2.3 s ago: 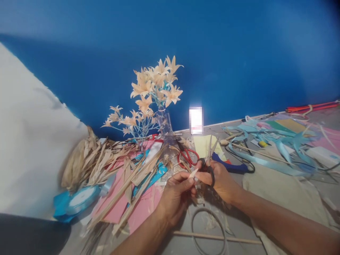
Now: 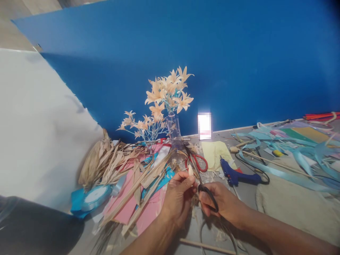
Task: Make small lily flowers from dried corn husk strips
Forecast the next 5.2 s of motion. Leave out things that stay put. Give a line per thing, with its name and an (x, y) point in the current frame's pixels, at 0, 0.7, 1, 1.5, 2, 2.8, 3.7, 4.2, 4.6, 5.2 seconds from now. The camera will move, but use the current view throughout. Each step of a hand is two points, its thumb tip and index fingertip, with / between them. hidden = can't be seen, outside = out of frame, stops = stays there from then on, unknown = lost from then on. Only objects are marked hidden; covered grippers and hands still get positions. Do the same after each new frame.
black-handled scissors: (201, 185) (201, 186) (201, 186) (214, 172) (208, 179) (202, 192) (214, 169) (200, 189) (200, 190) (211, 172)
small pale corn husk petal piece: (191, 171) (192, 171) (192, 171) (198, 177) (188, 174) (183, 172) (203, 187) (190, 172) (190, 173) (203, 190)
left hand: (196, 178)/(190, 180) (196, 179)/(190, 181) (196, 179)/(190, 181) (202, 182)/(198, 187) (194, 176)/(188, 180) (188, 171)/(184, 176) (206, 192)/(202, 195) (194, 177)/(190, 180) (194, 178)/(190, 179) (209, 198)/(203, 199)
right hand: (200, 193)/(207, 214) (203, 195)/(211, 217) (201, 194)/(210, 215) (200, 188)/(205, 182) (198, 190)/(204, 195) (197, 208)/(214, 219) (202, 184)/(206, 182) (197, 198)/(207, 219) (194, 203)/(212, 219) (203, 191)/(205, 186)

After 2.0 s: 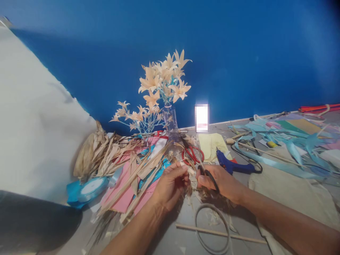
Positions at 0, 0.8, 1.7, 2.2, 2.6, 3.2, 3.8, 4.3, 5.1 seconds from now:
black-handled scissors: (203, 169) (198, 182) (210, 159) (196, 179) (196, 180) (207, 163) (213, 160) stops
small pale corn husk petal piece: (184, 165) (179, 163) (198, 177) (186, 163) (186, 164) (198, 180) (200, 178) (199, 177) (200, 173)
left hand: (190, 167)/(184, 170) (184, 162)/(180, 167) (201, 182)/(198, 185) (190, 168)/(186, 170) (190, 169)/(186, 170) (204, 187)/(199, 188) (205, 187)/(195, 184) (204, 185)/(194, 185) (198, 173)/(198, 178)
right hand: (194, 180)/(200, 184) (193, 196)/(208, 206) (198, 174)/(201, 173) (193, 188)/(202, 206) (190, 192)/(206, 206) (198, 181)/(200, 176) (201, 173)/(203, 170) (202, 172)/(203, 169) (203, 169)/(205, 167)

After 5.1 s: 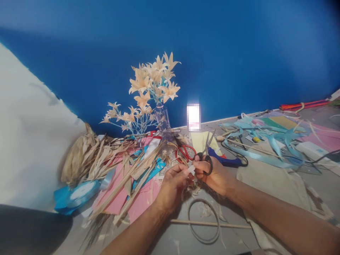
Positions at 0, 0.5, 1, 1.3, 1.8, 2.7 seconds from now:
black-handled scissors: (204, 154) (204, 153) (197, 182) (193, 173) (187, 160) hidden
small pale corn husk petal piece: (191, 169) (191, 170) (193, 176) (187, 168) (178, 158) (155, 166)
left hand: (189, 169)/(189, 174) (192, 171)/(188, 176) (189, 179)/(190, 181) (185, 172)/(186, 176) (179, 160)/(177, 165) (154, 168)/(151, 176)
right hand: (193, 165)/(196, 163) (191, 163)/(193, 163) (185, 198)/(190, 195) (194, 180)/(189, 189) (192, 172)/(191, 170) unknown

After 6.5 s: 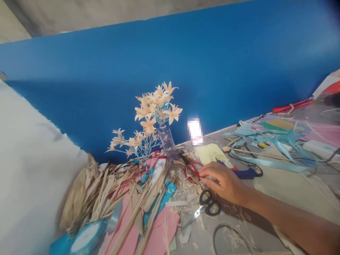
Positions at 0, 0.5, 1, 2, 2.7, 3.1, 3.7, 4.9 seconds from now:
bunch of long dried corn husk strips: (142, 206) (142, 206) (142, 208) (138, 204) (132, 207) (120, 213) (113, 205) (130, 211)
right hand: (205, 177)/(202, 178) (208, 177)/(207, 181) (206, 180)/(211, 187) (235, 123)/(234, 126) (205, 166)/(206, 171) (203, 169)/(205, 173) (199, 166)/(199, 168) (207, 155)/(205, 161)

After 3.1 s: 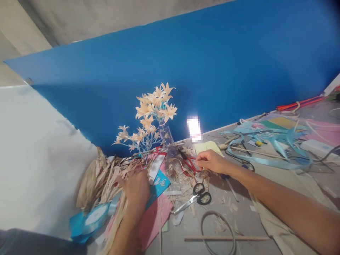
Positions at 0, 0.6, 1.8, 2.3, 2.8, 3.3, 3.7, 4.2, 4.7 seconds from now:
red-handled scissors: (188, 162) (188, 162) (188, 162) (188, 162) (187, 162) (197, 161) (209, 173) (210, 178) (215, 163)
bunch of long dried corn husk strips: (124, 198) (118, 191) (132, 197) stops
left hand: (141, 177)/(148, 177) (137, 167)/(143, 163) (189, 180)/(188, 188) (177, 173)/(174, 178) (176, 173)/(175, 179) (168, 172)/(168, 178) (172, 175)/(172, 178) (177, 186)/(177, 188) (167, 173)/(172, 172)
right hand: (196, 164)/(198, 168) (192, 161)/(193, 162) (198, 151)/(197, 156) (205, 140)/(204, 145) (188, 171)/(191, 165) (196, 171)/(205, 174) (205, 180)/(204, 179) (202, 176)/(211, 187) (209, 157)/(215, 171)

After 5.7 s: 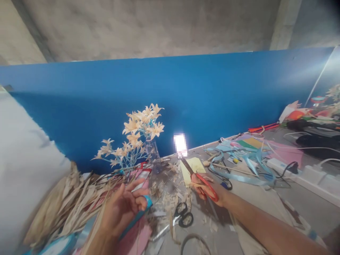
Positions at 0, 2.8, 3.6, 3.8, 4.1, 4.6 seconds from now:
red-handled scissors: (198, 181) (183, 210) stops
left hand: (131, 183)/(146, 181) (161, 182)/(158, 186) (169, 174)/(168, 180) (163, 181)/(163, 187) (171, 194)/(173, 202) (150, 208)/(150, 218)
right hand: (192, 177)/(200, 188) (192, 214)/(191, 220) (191, 169)/(190, 166) (203, 168)/(202, 170) (217, 195)/(218, 201) (222, 196)/(225, 203)

